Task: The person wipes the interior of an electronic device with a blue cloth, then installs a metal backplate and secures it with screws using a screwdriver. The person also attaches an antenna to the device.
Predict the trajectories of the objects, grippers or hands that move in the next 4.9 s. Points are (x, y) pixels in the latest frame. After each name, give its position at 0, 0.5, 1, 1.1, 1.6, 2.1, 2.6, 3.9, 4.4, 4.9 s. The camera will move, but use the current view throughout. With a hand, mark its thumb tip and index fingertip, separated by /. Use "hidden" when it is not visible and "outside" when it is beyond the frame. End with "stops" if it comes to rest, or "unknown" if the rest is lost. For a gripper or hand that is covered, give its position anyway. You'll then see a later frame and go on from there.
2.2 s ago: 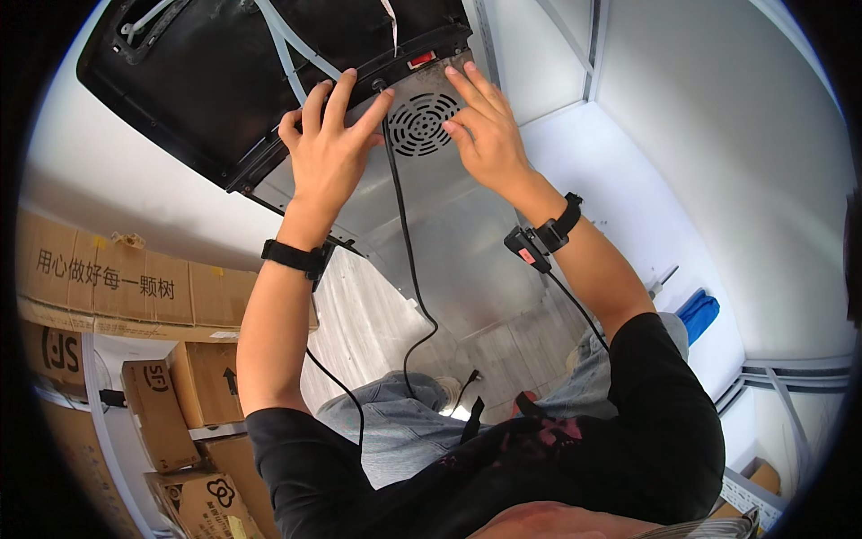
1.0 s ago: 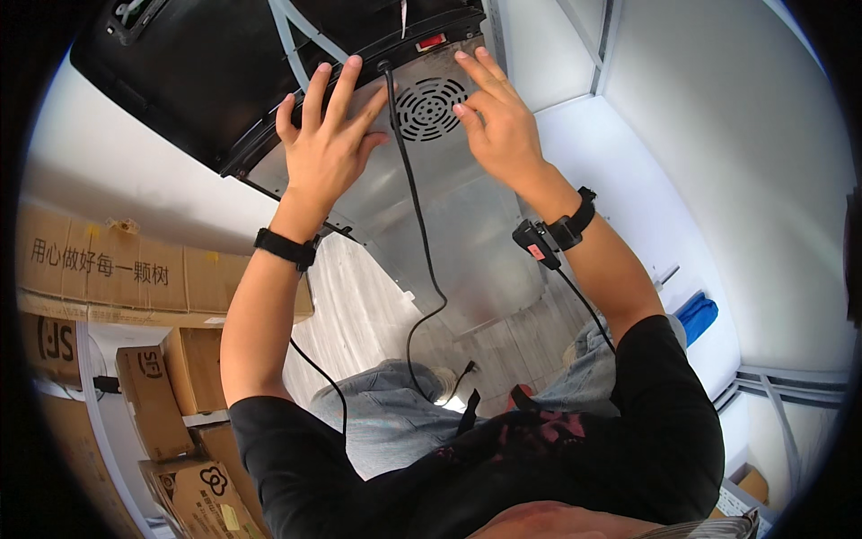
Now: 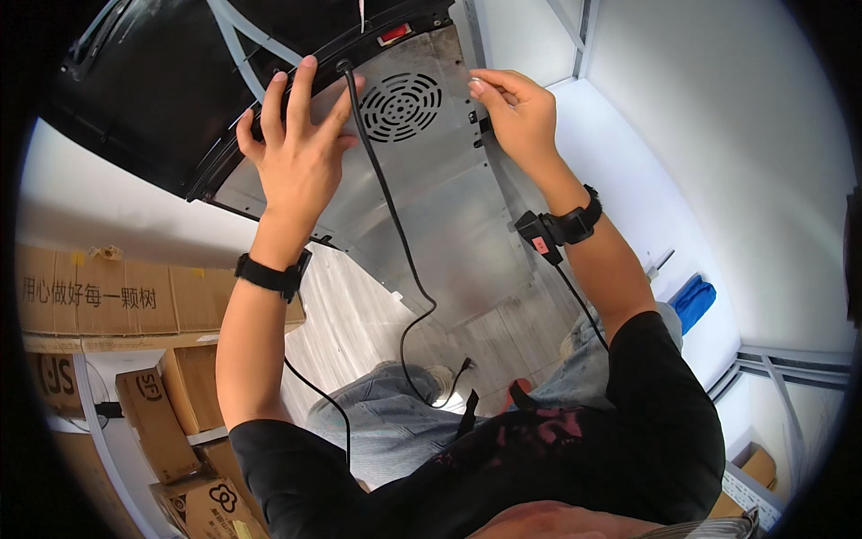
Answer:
metal backplate with round vent: (409, 195) (413, 194) (416, 194) (416, 194) (416, 194) (415, 195) (399, 204) (386, 200) stops
small silver screw: (471, 80) (447, 85) (446, 87) (444, 88) (446, 87) (448, 88) (397, 155) hidden hidden hidden
left hand: (344, 136)/(360, 86) (338, 140)/(364, 84) (337, 141)/(360, 85) (335, 140)/(359, 85) (334, 138)/(356, 83) (335, 140)/(355, 84) (343, 134)/(359, 81) (345, 240)/(346, 249) (350, 245)/(365, 246) (349, 246)/(365, 243)
right hand: (474, 85)/(473, 83) (452, 89)/(458, 85) (449, 95)/(454, 90) (447, 95)/(455, 90) (446, 94)/(454, 89) (448, 94)/(455, 90) (402, 157)/(412, 157) (401, 140)/(413, 145) stops

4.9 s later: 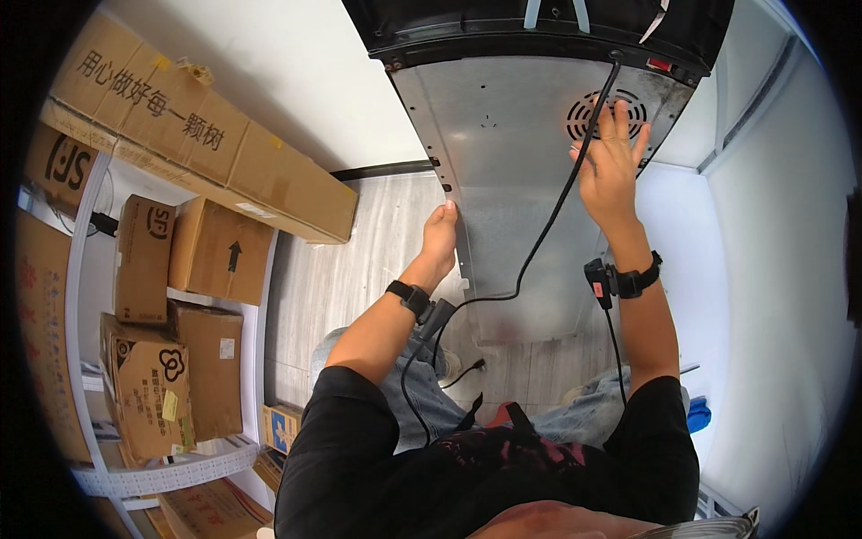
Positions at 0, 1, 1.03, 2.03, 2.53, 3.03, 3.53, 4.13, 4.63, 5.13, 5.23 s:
metal backplate with round vent: (520, 185) (529, 187) (528, 186) (527, 186) (526, 186) (529, 187) (529, 187) (555, 195) (565, 191) stops
left hand: (450, 201)/(464, 207) (439, 190)/(453, 202) (439, 190)/(452, 202) (437, 189)/(450, 200) (437, 190)/(448, 197) (438, 189)/(451, 201) (437, 189)/(444, 205) (540, 109)/(562, 28) (539, 97)/(558, 28) stops

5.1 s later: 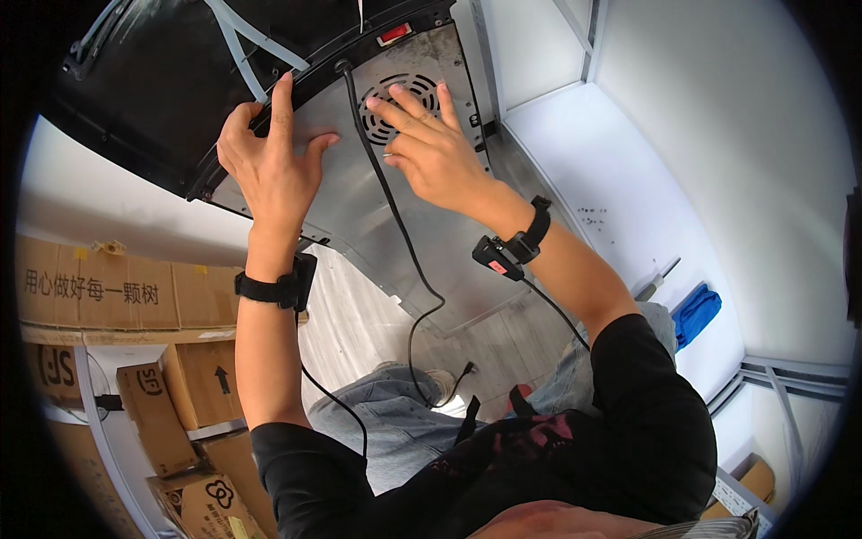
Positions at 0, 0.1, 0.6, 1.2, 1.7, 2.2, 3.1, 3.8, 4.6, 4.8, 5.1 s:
small silver screw: hidden hidden hidden (454, 81) (456, 67) (456, 64) hidden (450, 68) stops
right hand: (392, 156)/(403, 160) (392, 155)/(402, 160) (390, 153)/(397, 154) (467, 82)/(464, 77) (460, 69)/(463, 68) (463, 64)/(469, 68) (458, 60)/(477, 76) (462, 68)/(478, 74) (462, 67)/(486, 79) (464, 67)/(485, 79) (463, 65)/(478, 83)

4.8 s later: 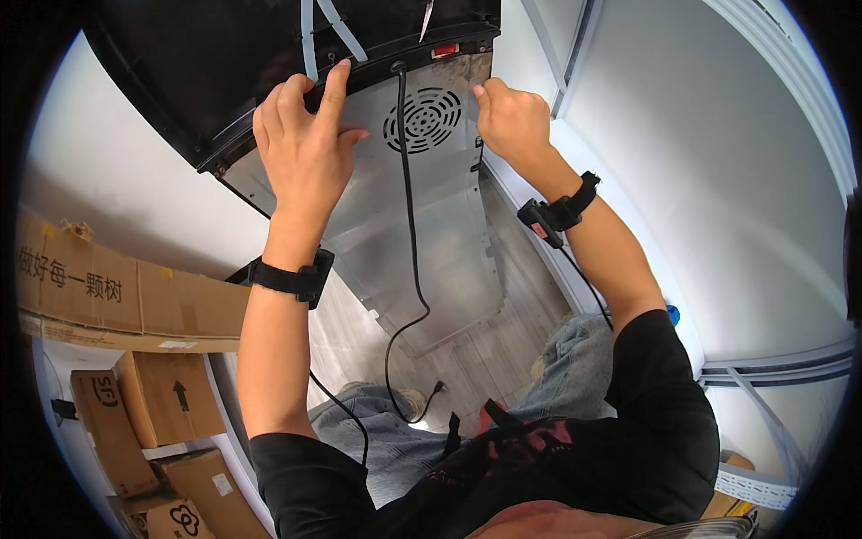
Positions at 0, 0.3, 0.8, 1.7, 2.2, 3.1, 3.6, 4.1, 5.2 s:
metal backplate with round vent: (405, 210) (405, 209) (406, 211) (385, 208) stops
gray-handled screwdriver: (632, 283) (632, 283) (632, 283) (632, 283) (632, 283) (627, 232) (554, 189) (566, 189) (559, 167)
left hand: (354, 130)/(352, 68) (355, 130)/(351, 68) (358, 135)/(350, 70) (400, 140)/(405, 102) (599, 268)/(596, 259) (604, 257)/(600, 257) (506, 140)/(515, 161) (484, 114)/(497, 108) (482, 101)/(489, 92)
right hand: (477, 91)/(492, 104) (475, 89)/(483, 107) (465, 97)/(472, 103) (493, 122)/(498, 111) (629, 248)/(630, 248) (605, 262)/(619, 262) (517, 211)/(524, 187) (539, 230)/(561, 214) (537, 210)/(553, 186)

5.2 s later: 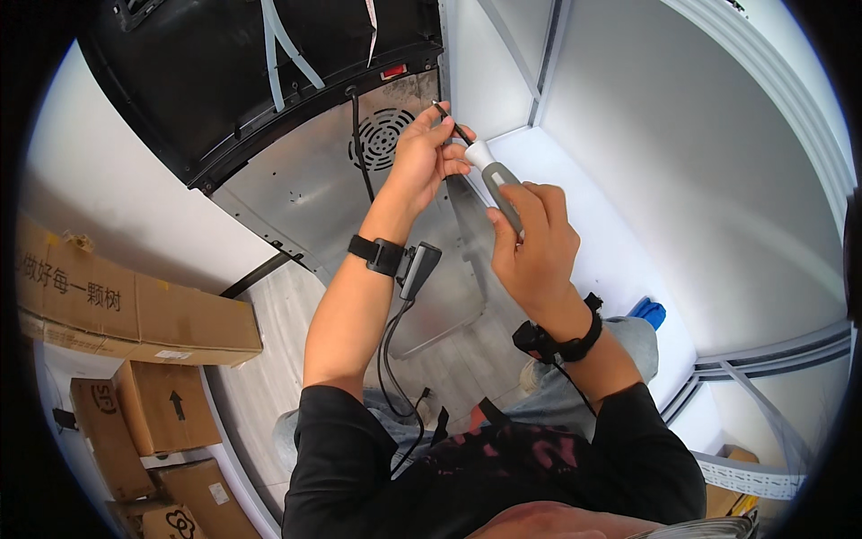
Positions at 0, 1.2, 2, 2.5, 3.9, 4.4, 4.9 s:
gray-handled screwdriver: (490, 170) (512, 170) (520, 169) (517, 175) (493, 170) (506, 169) (511, 167)
left hand: (445, 115)/(454, 106) (454, 124)/(466, 118) (467, 129)/(480, 126) (472, 139)/(477, 131) (455, 138)/(471, 129) (462, 135)/(479, 126) (467, 132)/(478, 123)
right hand: (495, 213)/(506, 190) (500, 199)/(518, 171) (500, 209)/(512, 179) (494, 212)/(506, 186) (472, 219)/(493, 187) (479, 217)/(504, 178) (489, 209)/(508, 176)

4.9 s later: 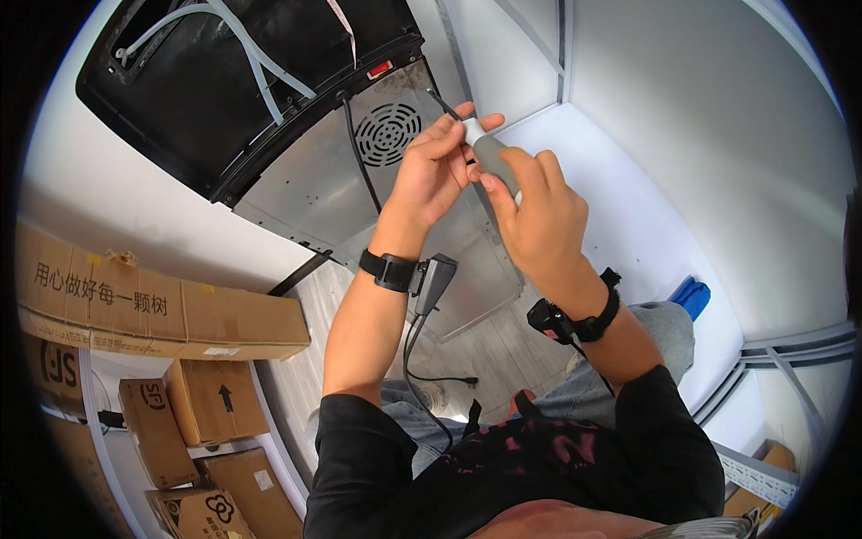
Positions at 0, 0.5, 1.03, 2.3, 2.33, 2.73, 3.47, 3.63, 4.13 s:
gray-handled screwdriver: (485, 147) (487, 146) (486, 155) (589, 185) (589, 187) (588, 194) (543, 213) (519, 221) (490, 243)
small silver screw: hidden hidden hidden hidden hidden (557, 226) (444, 187) (410, 196) (365, 226)
left hand: (461, 117)/(476, 106) (465, 116)/(478, 105) (469, 115)/(480, 115) (554, 216)/(552, 208) (553, 221)/(552, 213) (556, 229)/(554, 223) (439, 185)/(450, 185) (400, 197)/(411, 196) (357, 222)/(368, 220)
right hand: (490, 192)/(504, 156) (493, 188)/(506, 148) (478, 197)/(504, 152) (591, 194)/(598, 189) (590, 196)/(597, 192) (587, 202)/(594, 199) (559, 231)/(555, 204) (540, 243)/(534, 215) (513, 261)/(507, 231)

